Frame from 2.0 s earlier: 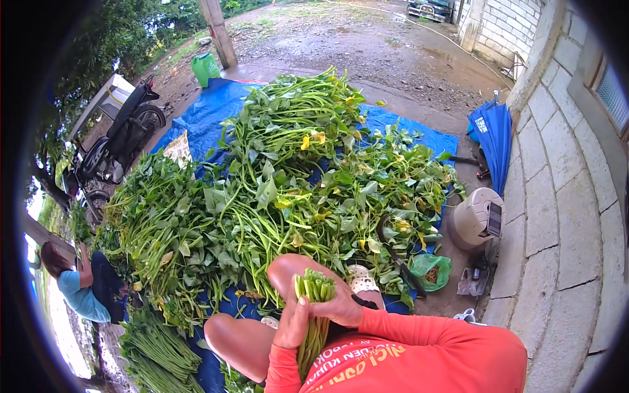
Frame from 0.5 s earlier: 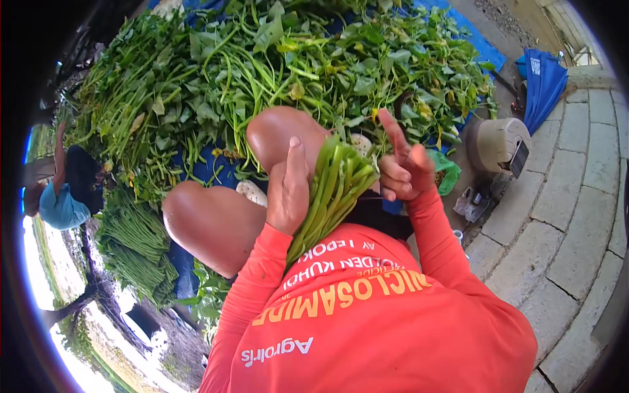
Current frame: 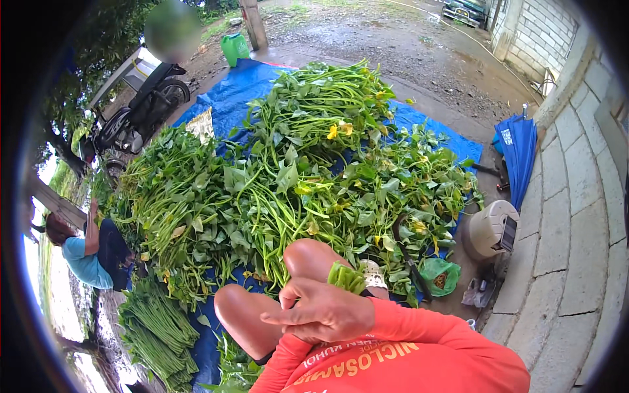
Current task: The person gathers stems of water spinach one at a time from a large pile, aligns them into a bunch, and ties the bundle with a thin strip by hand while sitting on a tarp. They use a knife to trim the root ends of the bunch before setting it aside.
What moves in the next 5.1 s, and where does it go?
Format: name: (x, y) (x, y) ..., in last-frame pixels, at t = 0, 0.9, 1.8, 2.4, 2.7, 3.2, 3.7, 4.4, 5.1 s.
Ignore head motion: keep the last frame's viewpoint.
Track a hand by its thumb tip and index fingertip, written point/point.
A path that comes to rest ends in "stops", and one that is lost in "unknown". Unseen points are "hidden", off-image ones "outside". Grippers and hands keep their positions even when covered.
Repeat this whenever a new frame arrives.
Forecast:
thick bundle of trimmed water spinach: (343, 282) (323, 322) (323, 322) (306, 326) (313, 320) (319, 315) (293, 316) (323, 314) (325, 305)
thin red rubber band: hidden (326, 321) (324, 324) (310, 318) (322, 307) (326, 305) (298, 300) (331, 294) (329, 288)
left hand: (338, 315)/(336, 302) (291, 291)/(314, 303) (310, 296)/(324, 304) (302, 319)/(299, 308) (331, 327)/(305, 301) (336, 326)/(312, 299) (305, 323)/(308, 296) (335, 327)/(324, 300) (333, 320)/(316, 297)
right hand: (301, 324)/(278, 308) (351, 264)/(339, 294) (338, 276)/(320, 289) (331, 300)/(323, 303) (341, 267)/(334, 259) (342, 281)/(332, 269) (343, 264)/(337, 240) (359, 265)/(348, 251) (345, 262)/(343, 248)

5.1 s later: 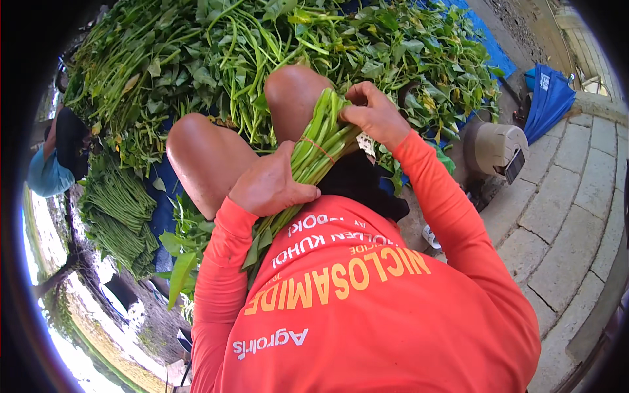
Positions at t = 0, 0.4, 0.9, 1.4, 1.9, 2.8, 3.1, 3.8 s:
thick bundle of trimmed water spinach: (307, 169) (302, 172) (297, 179) (297, 182) (299, 181) (288, 176) (279, 176) (251, 169)
thin red rubber band: (317, 147) (316, 152) (325, 160) (323, 158) (324, 161) (302, 148) (291, 146) (256, 135)
left hand: (316, 194)/(297, 156) (315, 195)/(300, 152) (320, 155)/(306, 138) (320, 139)/(316, 130) (319, 140)/(310, 128) (319, 171)/(308, 135) (306, 161)/(298, 126) (277, 145)/(262, 115)
right hand: (346, 116)/(346, 98) (358, 128)/(348, 118) (351, 135)/(353, 124) (357, 140)/(353, 131) (353, 140)/(353, 128) (354, 92)/(355, 79) (331, 97)/(335, 86) (286, 101)/(292, 103)

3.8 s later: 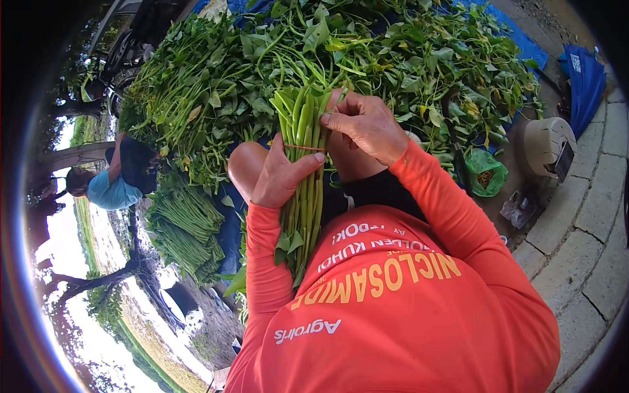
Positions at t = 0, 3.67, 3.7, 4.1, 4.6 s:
loose bunch of leafy water spinach stems: hidden hidden hidden (310, 61) (297, 12)
left hand: (322, 154)/(309, 132) (168, 143)/(163, 131) (179, 127)/(174, 117) (265, 116)/(257, 107) (262, 109)/(251, 98)
right hand: (326, 118)/(333, 120) (327, 63)/(330, 62) (326, 68)/(328, 69) (318, 68)/(321, 64) (327, 15)/(333, 8)

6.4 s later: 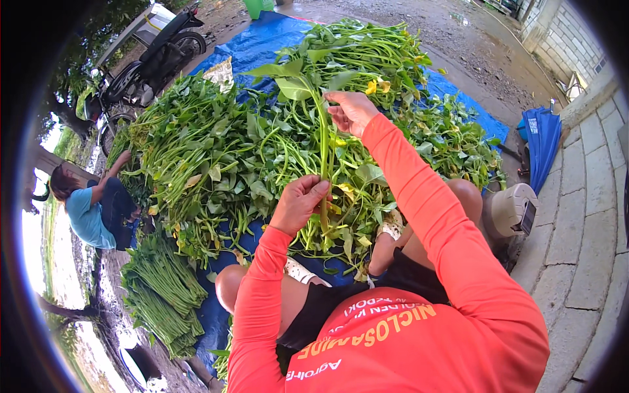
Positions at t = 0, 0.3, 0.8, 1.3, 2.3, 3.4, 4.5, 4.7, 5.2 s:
loose bunch of leafy water spinach stems: (323, 147) (317, 167) (293, 158) (288, 162) (198, 185) (235, 174) (265, 172) (259, 169) (288, 173)
wilted yellow leaf on a stalk: hidden hidden hidden hidden (338, 142) (395, 132) (329, 144) (361, 200) (364, 166)
left hand: (326, 182)/(330, 188) (315, 186)/(320, 194) (293, 171)/(303, 174) (289, 171)/(296, 176) (208, 186)/(211, 190) (246, 183)/(252, 194) (273, 176)/(284, 178) (268, 175)/(279, 182) (285, 179)/(296, 194)
right hand: (327, 95)/(328, 100) (362, 74)/(364, 76) (331, 179)/(331, 183) (311, 162)/(312, 169) (318, 150)/(320, 151) (376, 159)/(373, 151) (296, 200)/(291, 187) (293, 213)/(287, 200) (319, 187)/(312, 184)

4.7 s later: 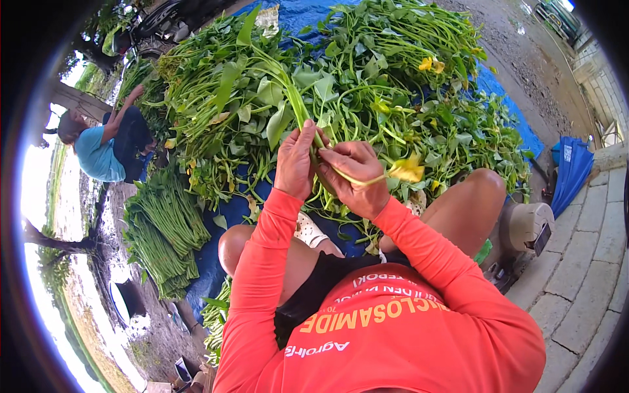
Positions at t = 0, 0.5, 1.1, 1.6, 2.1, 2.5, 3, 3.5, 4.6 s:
loose bunch of leafy water spinach stems: (300, 113) (332, 124) (296, 126) (256, 130) (272, 127) (285, 127) (285, 127) (249, 143) (244, 121)
wilted yellow leaf on a stalk: (405, 170) (413, 136) (391, 146) (455, 146) hidden hidden hidden hidden hidden
left hand: (308, 122)/(318, 131) (328, 129)/(335, 147) (292, 115)/(303, 128) (249, 114)/(259, 122) (261, 111)/(272, 120) (279, 111)/(288, 118) (281, 114)/(287, 120) (236, 132)/(248, 134) (248, 124)/(261, 132)
right hand: (327, 167)/(325, 151) (361, 146)/(354, 141) (349, 186)/(344, 178) (410, 163)/(411, 161) (366, 171)/(363, 181) (348, 149)/(349, 156) (345, 157)/(351, 162) (473, 118)/(464, 121) (347, 86)/(341, 86)

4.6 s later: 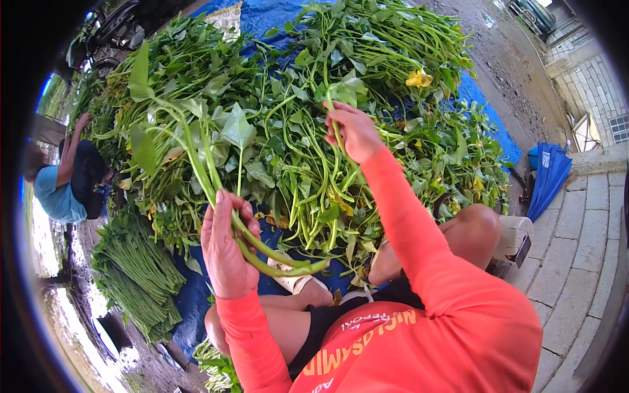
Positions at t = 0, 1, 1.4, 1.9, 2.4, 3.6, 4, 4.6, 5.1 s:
loose bunch of leafy water spinach stems: (212, 187) (274, 202) (298, 203) (313, 200) (189, 231) (261, 194) (300, 206) (252, 218) (197, 220)
left hand: (218, 193)/(236, 199) (280, 210)/(298, 210) (300, 224)/(311, 216) (308, 223)/(322, 231) (183, 209)/(197, 217) (285, 202)/(286, 205) (304, 207)/(317, 195) (246, 200)/(259, 203) (181, 203)/(193, 198)
right hand: (334, 110)/(326, 108) (331, 242)/(330, 231) (353, 177)/(329, 163) (345, 174)/(324, 164) (340, 156)/(341, 158) (386, 218)/(385, 195) (341, 258)/(337, 235) (342, 267)/(335, 262) (320, 201)/(317, 200)

